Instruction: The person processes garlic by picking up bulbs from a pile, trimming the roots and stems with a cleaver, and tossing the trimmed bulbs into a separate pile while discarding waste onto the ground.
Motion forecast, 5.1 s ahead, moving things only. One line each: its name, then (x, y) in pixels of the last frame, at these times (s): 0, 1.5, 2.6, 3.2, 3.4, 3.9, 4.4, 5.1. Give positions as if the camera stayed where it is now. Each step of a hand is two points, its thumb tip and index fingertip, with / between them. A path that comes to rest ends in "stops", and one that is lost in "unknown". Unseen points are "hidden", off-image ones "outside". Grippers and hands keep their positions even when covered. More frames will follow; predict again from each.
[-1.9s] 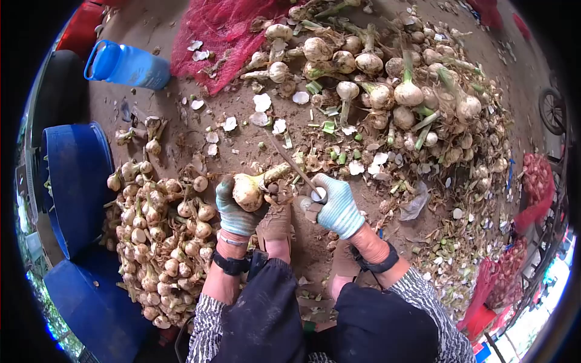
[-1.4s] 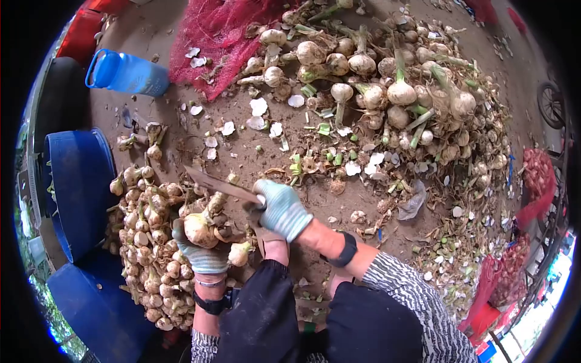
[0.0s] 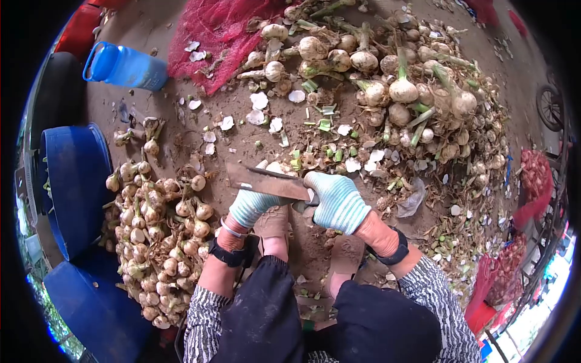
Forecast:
cleaver: (268, 183) (263, 182) (326, 177) (288, 175) (317, 134) (292, 48) (270, 163) (264, 186)
small garlic bulb with thin stalk: (274, 71) (269, 158) (265, 180) (231, 161) (122, 206) hidden hidden hidden
garlic bulb with yellow-green stalk: (312, 48) (312, 48) (312, 48) (312, 48) (312, 48) (304, 80) (268, 174) (270, 174)
left hand: (289, 197)/(286, 176) (264, 164)/(271, 158) (271, 190)/(264, 170) (206, 169)/(229, 155) (114, 222)/(132, 194) (262, 163)/(247, 122) (280, 190)/(269, 166) (267, 194)/(270, 184)
right hand: (305, 209)/(309, 185) (282, 166)/(281, 151) (326, 172)/(331, 170) (285, 179)/(292, 180) (307, 133)/(313, 132) (299, 87)/(306, 80) (306, 197)/(307, 176) (292, 194)/(290, 181)

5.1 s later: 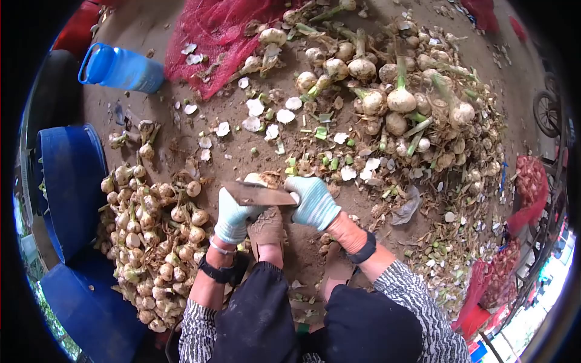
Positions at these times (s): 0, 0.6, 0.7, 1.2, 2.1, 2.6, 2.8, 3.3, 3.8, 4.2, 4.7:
cleaver: (260, 195) (270, 135) (285, 171) (330, 153) (277, 173) (256, 208) (256, 203) (327, 148) (286, 153) (308, 189) (245, 84)
garlic bulb with yellow-green stalk: (266, 183) (248, 205) (242, 207) hidden hidden hidden hidden hidden hidden hidden hidden
dirty garlic bulb with thick stalk: (337, 69) (337, 69) (337, 69) (337, 69) (267, 180) (267, 190) (264, 187) (265, 219) (243, 197) (217, 216) hidden
garlic bulb with slim stalk: (307, 82) (307, 82) (307, 82) (307, 82) (307, 82) (307, 82) (307, 82) (307, 82) (307, 82) (307, 82) (259, 109)
left hand: (263, 205)/(266, 194) (231, 182)/(260, 181) (230, 185)/(252, 183) (155, 230)/(150, 216) (268, 196)/(267, 174) (272, 203)/(263, 178) (265, 199)/(260, 177) (271, 228)/(271, 202) (226, 180)/(248, 177) (194, 195)/(216, 184) (188, 211)/(193, 202)
right hand: (288, 203)/(286, 191) (266, 199)/(274, 188) (283, 199)/(287, 185) (320, 159)/(331, 152) (289, 209)/(299, 193) (294, 217)/(292, 204) (292, 211)/(288, 199) (322, 176)/(323, 174) (279, 199)/(288, 192) (308, 197)/(316, 192) (262, 111)/(271, 106)

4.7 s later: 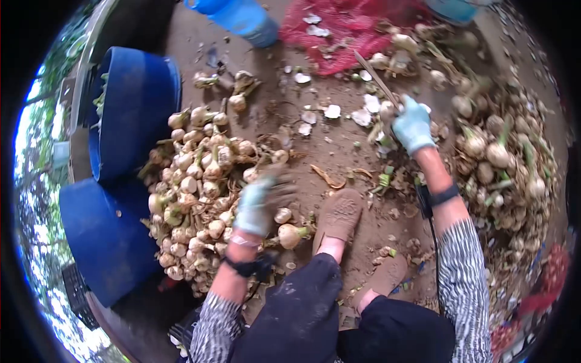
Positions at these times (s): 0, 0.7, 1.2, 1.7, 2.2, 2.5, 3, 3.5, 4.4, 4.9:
cleaver: (377, 79) (343, 201) (389, 188) (376, 150) (369, 159) (419, 139) (397, 26) (376, 172) (434, 166) (399, 175)
garlic bulb with slim stalk: (389, 111) (362, 189) (366, 209) (362, 192) (358, 185) hidden hidden hidden hidden hidden
garlic bulb with dry leaves: (405, 43) (405, 43) (405, 43) (405, 43) (405, 43) (405, 43) (399, 62) (383, 163) (373, 191) (348, 191)
left hand: (278, 180)/(283, 172) (350, 198)/(351, 182) (364, 217)/(365, 196) (346, 176)/(356, 175) (351, 171)/(363, 169) (229, 181)/(228, 165) (297, 125)/(298, 117) (379, 181)/(380, 165) (385, 214)/(381, 175) (348, 164)/(358, 172)
right hand: (386, 112)/(394, 111) (375, 224)/(378, 211) (394, 196)/(399, 189) (371, 198)/(378, 184) (387, 191)/(393, 180) (408, 139)/(418, 137) (403, 65)/(411, 62) (404, 205)/(408, 186) (417, 200)/(419, 197) (392, 207)/(400, 203)

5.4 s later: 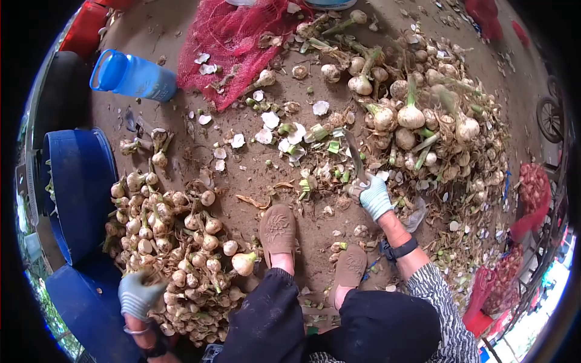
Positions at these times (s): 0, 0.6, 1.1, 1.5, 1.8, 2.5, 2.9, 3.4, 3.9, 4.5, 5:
cleaver: (354, 156) (340, 136) (350, 202) (322, 207) (373, 205) (343, 182) (385, 82) (386, 167) (320, 225) (383, 178) (355, 214)
small garlic bulb with dry stalk: (266, 77) (271, 67) (328, 188) (333, 200) (331, 210) (311, 191) hidden hidden hidden hidden hidden
large garlic bulb with green stalk: (410, 117) (410, 117) (410, 117) (410, 117) (410, 117) (410, 117) (412, 105) (349, 209) (323, 200) (325, 252) (295, 223)
left hand: (158, 272)/(150, 269) (281, 79)/(270, 71) (328, 198)/(326, 182) (335, 216)/(332, 199) (337, 222)/(335, 194) (308, 188)/(308, 173) (143, 271)/(128, 254) (364, 241)/(357, 188) (331, 232)/(318, 188) (335, 281)/(338, 236) (296, 202)/(315, 208)
right hand: (346, 186)/(350, 181) (339, 174)/(348, 164) (341, 206)/(345, 201) (345, 229)/(346, 214) (370, 205)/(370, 203) (342, 202)/(349, 201) (409, 116)/(414, 109) (381, 206)/(369, 200) (345, 246)/(354, 235) (373, 203)/(374, 201) (347, 245)/(354, 243)

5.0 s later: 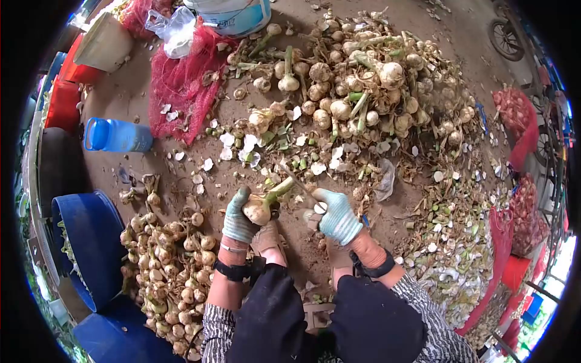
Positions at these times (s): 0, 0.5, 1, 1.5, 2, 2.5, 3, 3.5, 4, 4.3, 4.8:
cleaver: (299, 183) (252, 218) (272, 121) (304, 141) (314, 132) (376, 152) (313, 207) (352, 200) (327, 176) (327, 187) (351, 179)
large garlic bulb with green stalk: (257, 211) (220, 248) hidden hidden hidden hidden hidden hidden hidden hidden hidden
garlic bulb with brown stalk: hidden hidden hidden hidden hidden (342, 192) (322, 193) (328, 212) (309, 205) (302, 206) hidden
left hand: (245, 188)/(268, 192) (214, 233)/(217, 215) (144, 318)/(131, 316) (289, 189)/(285, 172) (325, 158)/(326, 148) (338, 207)/(336, 177) (324, 218)/(317, 190) (333, 218)/(331, 197) (310, 192)/(312, 191) (298, 193)/(304, 187) (199, 251)/(190, 252)
right hand: (301, 213)/(309, 210) (280, 230)/(280, 220) (306, 120)/(308, 114) (332, 151)/(332, 141) (330, 153)/(332, 145) (361, 183)/(351, 177) (337, 230)/(348, 219) (351, 203)/(355, 198) (329, 208)/(331, 204) (339, 212)/(344, 204) (352, 196)/(356, 192)

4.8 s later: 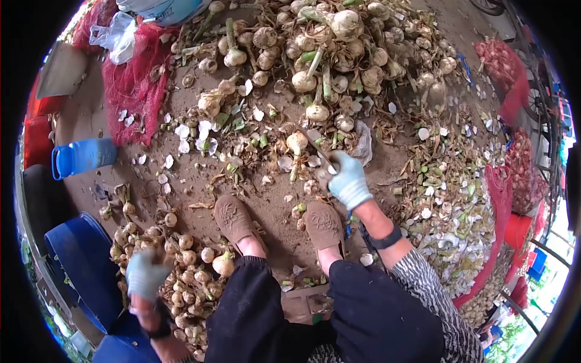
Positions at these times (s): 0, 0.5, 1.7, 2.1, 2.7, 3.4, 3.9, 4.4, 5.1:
cleaver: (317, 150) (269, 145) (320, 167) (263, 184) (254, 132) (220, 111) (242, 185) (262, 134) (288, 156)
garlic bulb with thin dry stalk: (297, 142) (272, 179) (244, 226) (203, 166) hidden hidden hidden hidden hidden
large garlic bulb with shaggy roots: (209, 103) (209, 103) (209, 103) (209, 103) (209, 103) (227, 154) (250, 171) (238, 193) (240, 202)
left hand: (167, 257)/(159, 259) (255, 181)/(268, 176) (262, 248)/(252, 212) (199, 176)/(211, 159) (157, 281)/(151, 277) (218, 161)/(206, 139) (254, 196)/(235, 166) (242, 208)/(235, 177) (233, 205)/(233, 183)
right hand: (320, 169)/(325, 164) (278, 181)/(278, 169) (306, 171)/(311, 167) (259, 199)/(268, 198) (267, 156)/(269, 152) (227, 155)/(236, 145) (283, 189)/(280, 179) (276, 163)/(275, 168) (279, 176)/(282, 168)

